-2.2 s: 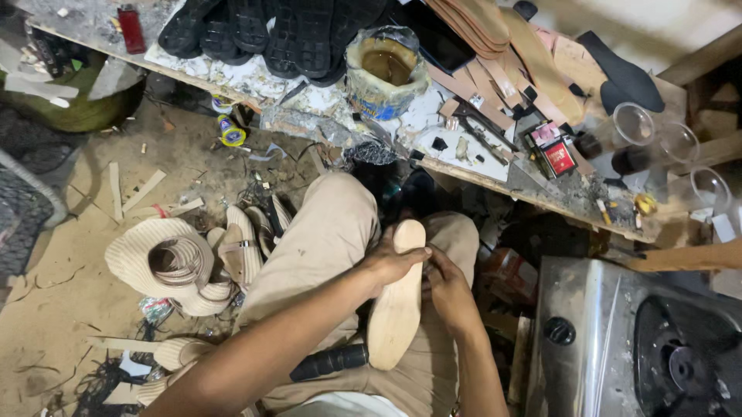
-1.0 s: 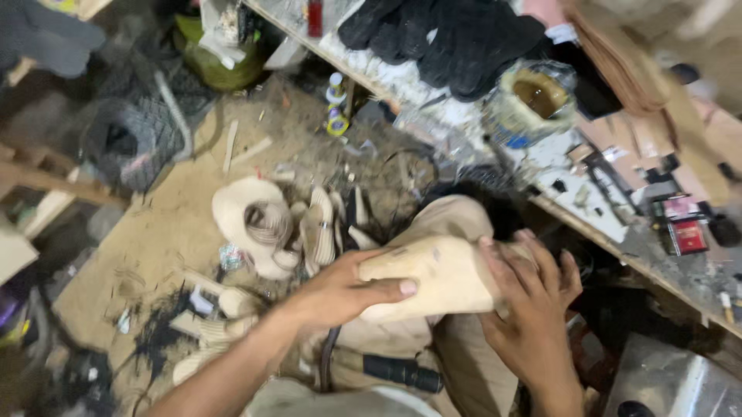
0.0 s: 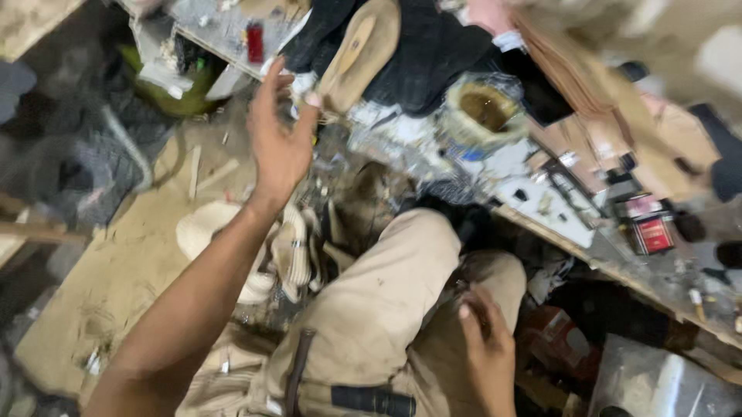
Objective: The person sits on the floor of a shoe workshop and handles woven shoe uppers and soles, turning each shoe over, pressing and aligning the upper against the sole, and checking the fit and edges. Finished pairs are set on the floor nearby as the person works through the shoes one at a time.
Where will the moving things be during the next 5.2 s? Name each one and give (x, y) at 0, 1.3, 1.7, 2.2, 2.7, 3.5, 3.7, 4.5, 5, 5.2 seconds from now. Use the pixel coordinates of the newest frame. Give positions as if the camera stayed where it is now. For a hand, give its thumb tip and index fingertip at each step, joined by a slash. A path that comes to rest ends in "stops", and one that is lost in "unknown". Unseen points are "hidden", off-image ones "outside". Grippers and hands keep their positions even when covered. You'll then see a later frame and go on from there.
cream woven shoe with strap and black sole: hidden (315, 337) (403, 321) (396, 310) (402, 313) (452, 346) (464, 353) (454, 348) stops
wooden shoe last: hidden (321, 317) (437, 300) hidden hidden hidden hidden hidden hidden hidden
left hand: (312, 103)/(280, 64) (279, 272)/(296, 246) (409, 255)/(406, 225) (449, 262)/(432, 225) (453, 264)/(435, 233) (485, 315)/(469, 273) (490, 317)/(476, 276) (458, 246)/(445, 254) (465, 245)/(447, 247) (464, 245)/(446, 246)
right hand: (465, 311)/(476, 289) (363, 398)/(351, 304) (450, 325)/(428, 317) (461, 288)/(468, 282) (467, 297)/(464, 282) (474, 298)/(472, 278) (484, 297)/(472, 279) (430, 267)/(437, 275) (435, 275)/(440, 281) (435, 279)/(440, 285)

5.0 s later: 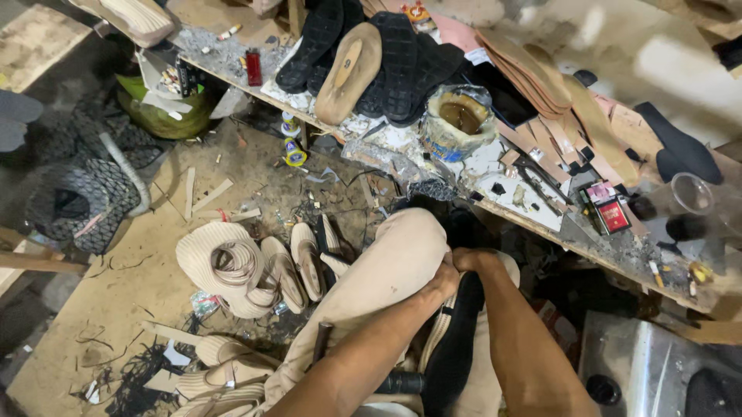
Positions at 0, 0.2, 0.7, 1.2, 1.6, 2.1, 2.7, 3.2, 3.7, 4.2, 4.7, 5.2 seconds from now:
cream woven shoe with strap and black sole: (452, 338) (452, 339) (449, 340) (442, 334) (442, 338) (440, 341) (436, 317) (443, 330) (432, 335) (435, 351) (452, 320) (430, 335)
left hand: (453, 242)/(437, 246) (453, 242)/(436, 246) (450, 240)/(432, 241) (449, 237)/(429, 227) (452, 237)/(427, 219) (447, 241)/(423, 219) (482, 261)/(483, 252) (461, 250)/(472, 245) (454, 265)/(463, 255) (444, 289)/(450, 266) (448, 252)/(441, 234) (452, 294)/(457, 266)
right hand: (428, 272)/(433, 278) (429, 276)/(434, 282) (433, 272)/(436, 278) (428, 267)/(430, 271) (433, 262)/(430, 261) (432, 258)/(429, 250) (426, 340)/(460, 307) outside/(423, 362) outside/(410, 390) outside/(431, 405) (429, 374)/(493, 342) (475, 352)/(495, 324)

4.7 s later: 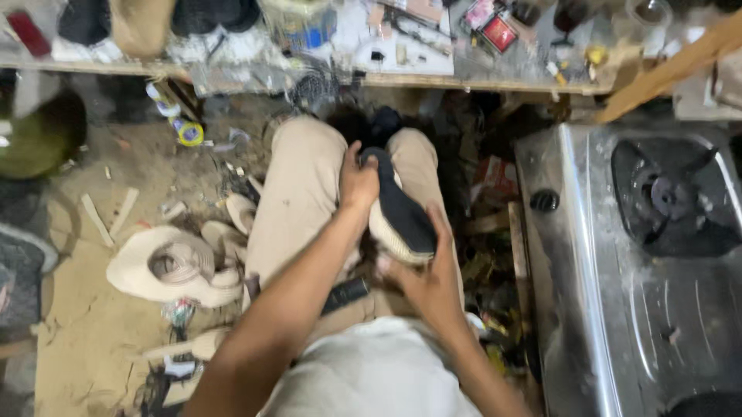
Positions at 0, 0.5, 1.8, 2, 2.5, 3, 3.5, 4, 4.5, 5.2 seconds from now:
cream woven shoe with strap and black sole: (397, 208) (384, 233) (371, 229) (369, 232) (351, 190) (431, 181) (306, 164) (339, 134) (409, 165) (367, 42)
left hand: (372, 151)/(361, 137) (386, 186)/(382, 158) (390, 184)/(369, 144) (396, 169)/(374, 117) (298, 98)/(349, 79) (420, 195)/(386, 138) (271, 159)/(341, 146) (302, 126)/(348, 124) (356, 169)/(389, 170) (369, 187)/(317, 72)
right hand: (384, 263)/(430, 206) (420, 224)/(430, 191) (415, 213)/(399, 213) (429, 217)/(406, 197) (413, 251)/(362, 226) (543, 271)/(463, 199) (380, 253)/(363, 243) (401, 203)/(396, 188) (422, 188)/(421, 167) (401, 191)/(398, 154)

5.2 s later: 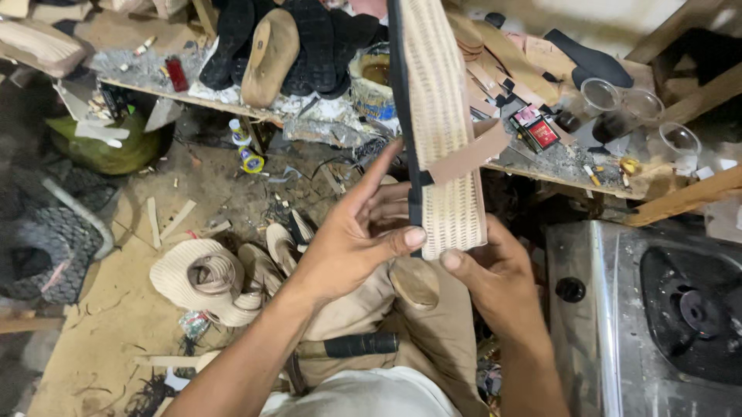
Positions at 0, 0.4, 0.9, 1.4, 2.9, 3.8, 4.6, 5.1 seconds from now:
cream woven shoe with strap and black sole: (441, 130) (439, 139) (420, 214) (397, 214) (393, 265) (364, 186) (380, 201) (360, 185)
left hand: (422, 239)/(396, 143) (418, 244)/(399, 162) (388, 190)/(366, 117) (354, 152)/(348, 118) (346, 201)/(392, 213) (259, 138)/(327, 127) (355, 179)/(395, 184) (311, 169)/(380, 170)
right hand: (444, 249)/(446, 217) (446, 251)/(448, 251) (440, 292)/(446, 269) (423, 289)/(465, 240) (446, 266)/(450, 259) (464, 249)/(451, 224) (410, 244)/(412, 230) (461, 178)/(456, 132)

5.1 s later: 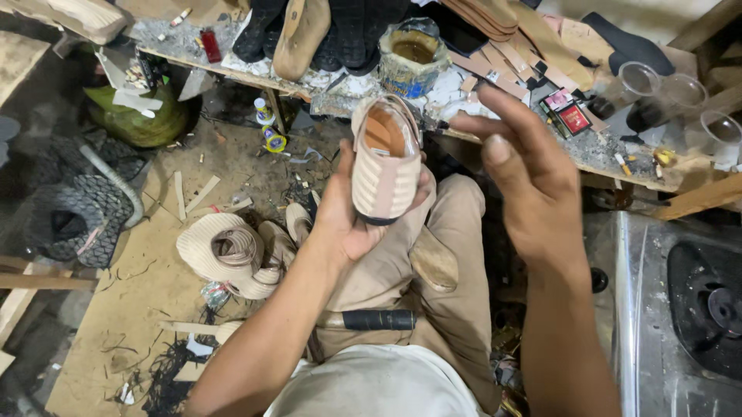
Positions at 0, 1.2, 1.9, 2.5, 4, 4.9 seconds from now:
cream woven shoe with strap and black sole: (386, 159) (426, 160) (442, 194) (406, 153) (413, 135) (339, 232)
left hand: (339, 140)/(407, 145) (411, 101)/(382, 52) (439, 150)/(427, 100) (359, 91)/(399, 91) (355, 91)/(386, 86) (335, 217)/(324, 211)
right hand: (494, 147)/(491, 102) (446, 249)/(436, 245) (439, 254)/(435, 244) (455, 252)/(483, 210) (440, 209)/(462, 189) unknown

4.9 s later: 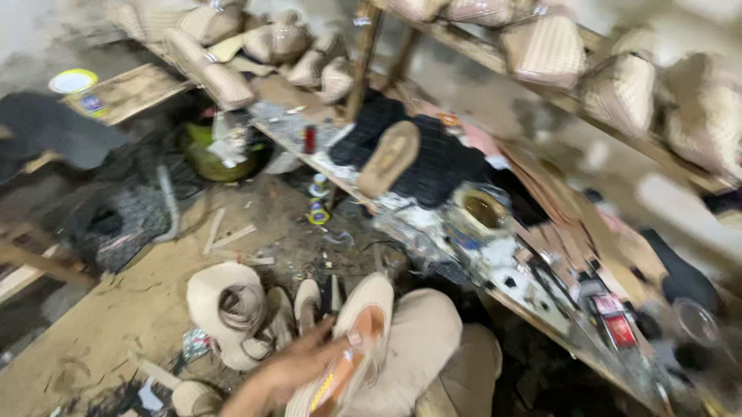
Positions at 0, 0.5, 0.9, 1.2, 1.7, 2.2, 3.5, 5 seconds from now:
cream woven shoe with strap and black sole: (351, 347) (314, 330) (273, 263) (262, 225) stops
wooden shoe last: outside outside outside hidden hidden hidden (492, 411) (426, 173)
cream woven shoe with strap and black sole: hidden hidden hidden (426, 364) (291, 299) (274, 280) (236, 242) (236, 242)
left hand: (354, 333)/(344, 315) (307, 333)/(319, 330) (274, 249)/(282, 247) (281, 248)/(283, 246) (314, 323)/(311, 313) (294, 282)/(295, 281) outside/(481, 362) (441, 204)/(413, 155)

